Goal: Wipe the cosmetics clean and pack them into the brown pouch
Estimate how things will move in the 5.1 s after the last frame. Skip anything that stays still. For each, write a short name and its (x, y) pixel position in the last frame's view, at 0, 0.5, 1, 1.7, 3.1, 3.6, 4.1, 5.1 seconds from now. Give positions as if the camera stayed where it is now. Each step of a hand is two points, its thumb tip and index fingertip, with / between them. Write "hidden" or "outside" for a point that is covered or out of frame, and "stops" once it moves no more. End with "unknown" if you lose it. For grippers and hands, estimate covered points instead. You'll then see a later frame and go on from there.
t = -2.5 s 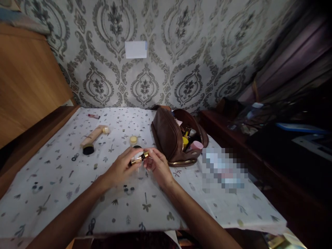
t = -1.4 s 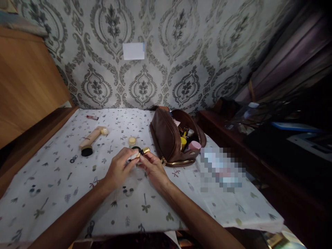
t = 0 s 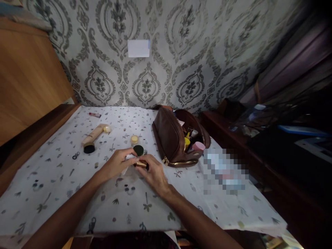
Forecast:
amber bottle with gold cap: (142, 165) (134, 177) (228, 143) (202, 133) (190, 146) hidden hidden hidden
white wipe: (129, 159) (130, 161) (152, 155) (181, 147) (181, 145) (181, 147) (180, 149) (133, 156)
left hand: (139, 157)/(139, 159) (132, 146)/(131, 158) (185, 153)/(195, 141) (185, 148)/(190, 141) (184, 147)/(189, 134) (181, 148)/(189, 133) (180, 150)/(187, 133) (137, 156)/(137, 142)
right hand: (136, 167)/(136, 161) (135, 189)/(132, 177) (228, 146)/(227, 129) (202, 138)/(199, 131) (192, 149)/(192, 149) (196, 135)/(192, 139) (193, 134)/(185, 125) (193, 130)/(189, 135)

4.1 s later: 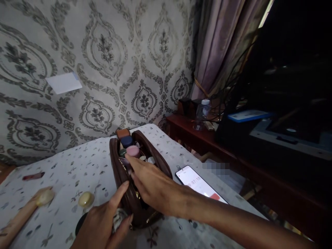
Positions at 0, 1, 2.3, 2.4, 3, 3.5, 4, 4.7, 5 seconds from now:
white wipe: (119, 219) outside hidden hidden outside outside (68, 237) outside (55, 244)
jar with dark green lid: (81, 224) (81, 224) (95, 224) (83, 235) (91, 212) (75, 231) (77, 242) (71, 234) (71, 238)
left hand: (125, 213)/(127, 181) outside/(64, 224) (77, 227)/(88, 210) (69, 226)/(84, 214) (71, 235)/(81, 223) (60, 226)/(73, 214) outside/(80, 225) outside/(63, 248) (58, 235)/(67, 229)
right hand: (135, 177)/(121, 169) (137, 169)/(139, 173) (87, 232)/(85, 224) (78, 245)/(80, 231) (81, 227)/(92, 209) outside/(73, 223) outside/(80, 245) outside/(72, 230) outside/(70, 230)

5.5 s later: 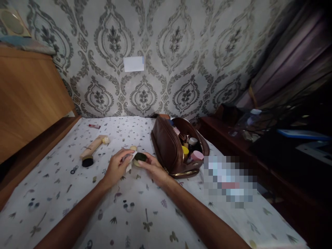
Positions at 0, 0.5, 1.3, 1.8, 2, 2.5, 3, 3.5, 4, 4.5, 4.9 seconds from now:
white wipe: (129, 161) (137, 159) (131, 169) (134, 170) (136, 173) (130, 169) (156, 177) hidden hidden hidden hidden
jar with dark green lid: (140, 160) (141, 159) (138, 158) (142, 154) (143, 154) (138, 158) (189, 125) (189, 124) (189, 123) (185, 136) (183, 139)
left hand: (132, 156)/(136, 153) (135, 160)/(141, 155) (130, 154)/(134, 150) (136, 158)/(138, 159) (140, 162)/(139, 166) (132, 155)/(131, 156) (161, 162)/(167, 162) (181, 155)/(186, 153) (183, 157)/(186, 154) (175, 157)/(183, 153) (175, 157)/(183, 153)
right hand: (138, 162)/(138, 156) (141, 158)/(140, 154) (139, 162)/(140, 153) (140, 159)/(145, 150) (139, 159)/(147, 152) (136, 164)/(141, 153) (184, 134)/(190, 121) (187, 130)/(190, 123) (186, 128)/(188, 123) (188, 142)/(181, 135) (189, 144)/(182, 137)

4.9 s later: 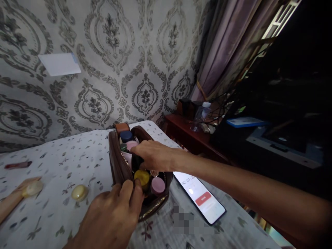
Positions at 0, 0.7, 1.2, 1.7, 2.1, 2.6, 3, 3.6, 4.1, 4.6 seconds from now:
white wipe: hidden hidden outside outside (58, 208) (53, 221) (43, 214) (47, 220) (39, 225) (27, 230)
small pale yellow jar: (79, 193) (79, 193) (79, 193) (79, 193) (78, 196) (76, 200) (69, 205) (69, 201) (66, 205) (57, 217)
left hand: (122, 202)/(136, 187) (127, 207)/(135, 185) (69, 244)/(79, 234) (43, 233)/(53, 227) (57, 203)/(65, 197) (57, 208)/(60, 205) (48, 203)/(50, 204) (47, 209)/(53, 209) (42, 211)/(51, 208) (35, 213)/(38, 212)
right hand: (143, 167)/(135, 157) (143, 141)/(135, 139) (117, 227)/(106, 227) (78, 211)/(77, 192) (79, 204)/(74, 192) (74, 207)/(67, 197) (58, 220)/(60, 207) (53, 220)/(64, 198) (53, 223)/(58, 199) (39, 239)/(49, 212)

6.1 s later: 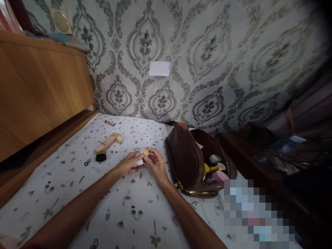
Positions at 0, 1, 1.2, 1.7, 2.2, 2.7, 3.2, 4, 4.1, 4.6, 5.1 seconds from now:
small pale yellow jar: (145, 152) (146, 155) (146, 156) (142, 163) (148, 156) (157, 174) (237, 209) (217, 160) (213, 160) (208, 163) hidden
left hand: (146, 154)/(145, 159) (142, 152)/(139, 156) (140, 152)/(139, 153) (144, 158)/(143, 154) (143, 157)/(141, 156) (154, 159)/(148, 161) (200, 164)/(205, 163) (193, 167)/(203, 162) (193, 167)/(204, 162) (195, 171)/(211, 164) (162, 169)/(167, 161)
right hand: (144, 157)/(145, 149) (144, 157)/(143, 148) (142, 158)/(145, 147) (140, 167)/(141, 161) (141, 159)/(146, 155) (152, 185)/(156, 168) (227, 217)/(240, 197) (214, 162)/(218, 159) (210, 164)/(215, 161) (213, 171)/(210, 166) (243, 162)/(233, 145)

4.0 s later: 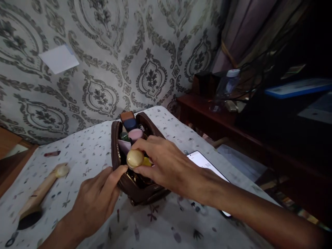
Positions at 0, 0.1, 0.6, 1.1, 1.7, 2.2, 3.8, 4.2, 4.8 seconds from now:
small pale yellow jar: (135, 159) (133, 160) (131, 166) hidden hidden hidden hidden hidden hidden
small pale yellow jar: (62, 171) (62, 171) (62, 171) (62, 171) (62, 171) (59, 172) hidden hidden (26, 216)
left hand: (115, 182)/(126, 167) (115, 182)/(126, 167) (114, 189)/(125, 171) (75, 211)/(85, 190) outside/(8, 201) (48, 175)/(55, 172) (81, 187)/(83, 187) (76, 183)/(78, 186) (49, 159)/(58, 151)
right hand: (133, 164)/(133, 159) (133, 166)/(134, 162) (141, 172)/(130, 172) (153, 151)/(136, 133) (111, 228)/(86, 232) (78, 238)/outside unknown

